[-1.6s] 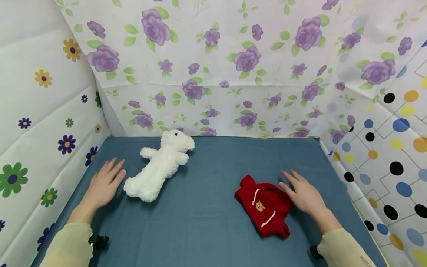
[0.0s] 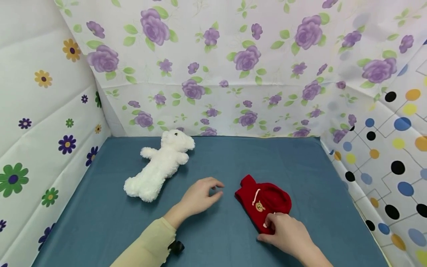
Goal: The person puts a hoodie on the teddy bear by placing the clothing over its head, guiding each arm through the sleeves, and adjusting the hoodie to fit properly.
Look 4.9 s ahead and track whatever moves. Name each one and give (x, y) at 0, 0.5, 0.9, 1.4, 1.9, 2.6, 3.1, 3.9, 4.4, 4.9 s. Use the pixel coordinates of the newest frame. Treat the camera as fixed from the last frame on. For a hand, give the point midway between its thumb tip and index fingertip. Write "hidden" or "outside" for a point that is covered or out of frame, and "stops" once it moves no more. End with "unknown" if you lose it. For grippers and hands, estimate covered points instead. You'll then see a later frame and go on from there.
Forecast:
small red hoodie: (264, 203) (264, 203) (264, 203) (260, 200) (252, 186) (227, 166) (210, 150) (170, 137) (175, 139) (176, 139)
left hand: (221, 189) (239, 196) (239, 194) (235, 191) (233, 173) (218, 153) (201, 136) (148, 137) (156, 144) (156, 144)
right hand: (259, 233) (261, 228) (266, 225) (262, 219) (257, 201) (227, 183) (210, 166) (174, 148) (178, 151) (182, 152)

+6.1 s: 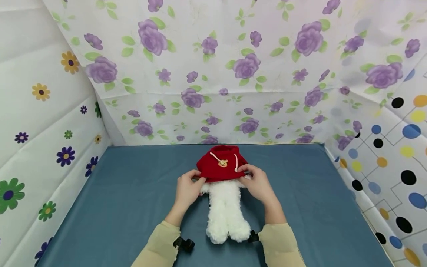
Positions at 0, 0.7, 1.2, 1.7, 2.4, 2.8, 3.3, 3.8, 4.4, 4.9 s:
white teddy bear: (225, 197) (225, 197) (224, 196) (224, 196) (224, 196) (224, 196) (224, 196) (224, 196) (221, 202) (225, 206)
small red hoodie: (222, 163) (222, 163) (222, 164) (222, 163) (222, 153) (221, 144) (220, 147) (218, 149) (217, 151) (218, 154)
left hand: (203, 175) (204, 173) (205, 176) (202, 174) (206, 155) (206, 148) (205, 153) (203, 160) (205, 166) (209, 173)
right hand: (234, 174) (234, 175) (234, 174) (236, 174) (232, 154) (231, 147) (232, 153) (229, 158) (226, 161) (228, 167)

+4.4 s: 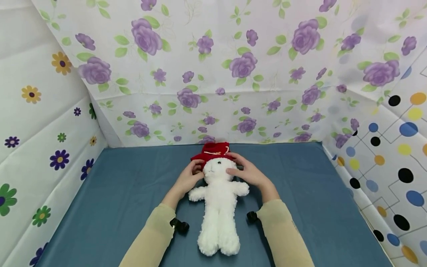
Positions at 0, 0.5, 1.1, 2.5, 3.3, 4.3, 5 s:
small red hoodie: (215, 151) (215, 155) (216, 157) (216, 163) stops
left hand: (203, 167) (207, 174) (209, 175) (204, 181) (202, 179) (201, 176) (198, 174)
right hand: (224, 161) (226, 167) (225, 168) (231, 174) (229, 173) (229, 172) (225, 173)

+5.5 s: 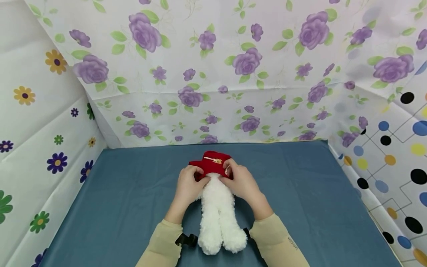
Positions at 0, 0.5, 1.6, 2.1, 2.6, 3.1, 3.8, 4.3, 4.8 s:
white teddy bear: (218, 201) (218, 201) (219, 203) (217, 203) (219, 192) (218, 193) (216, 193) (218, 194) (220, 200)
small red hoodie: (213, 163) (216, 165) (215, 170) (215, 173) (217, 171) (215, 171) (216, 172) (218, 172) (215, 177)
left hand: (205, 174) (205, 176) (205, 189) (201, 189) (200, 184) (198, 184) (198, 184) (198, 183) (201, 184)
right hand: (219, 173) (221, 178) (220, 179) (225, 186) (228, 183) (228, 180) (226, 183) (233, 182) (229, 180)

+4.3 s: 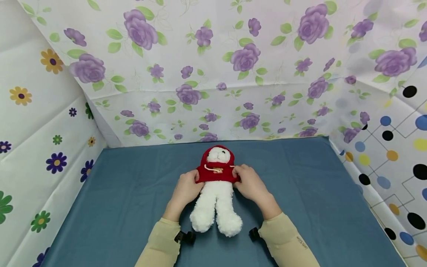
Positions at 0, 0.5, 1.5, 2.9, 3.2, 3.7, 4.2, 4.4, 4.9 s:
white teddy bear: (218, 192) (220, 198) (218, 197) (218, 197) (214, 196) (210, 195) (199, 192) (195, 191) (189, 189)
small red hoodie: (218, 170) (215, 175) (216, 174) (217, 174) (216, 173) (212, 170) (202, 167) (198, 166) (190, 163)
left hand: (197, 181) (201, 183) (198, 180) (201, 186) (199, 182) (196, 177) (185, 172) (183, 170) (177, 167)

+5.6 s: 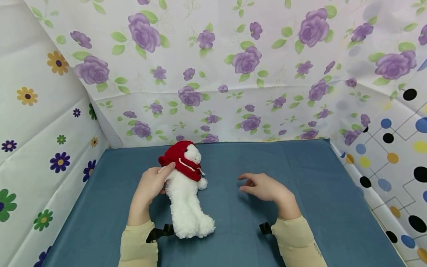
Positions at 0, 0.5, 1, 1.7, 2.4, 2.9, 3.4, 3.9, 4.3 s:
white teddy bear: (181, 189) (200, 184) (244, 180) (232, 183) (232, 188) (233, 192) (223, 194) stops
small red hoodie: (181, 161) (202, 153) (239, 152) (229, 155) (228, 160) (224, 164) stops
left hand: (168, 171) (192, 168) (203, 169) (220, 172) (223, 177) (220, 184) (211, 179) (213, 180) (212, 186)
right hand: (236, 183) (238, 181) (253, 163) (236, 169) (238, 178) (232, 182) (226, 185) (223, 186) (224, 188)

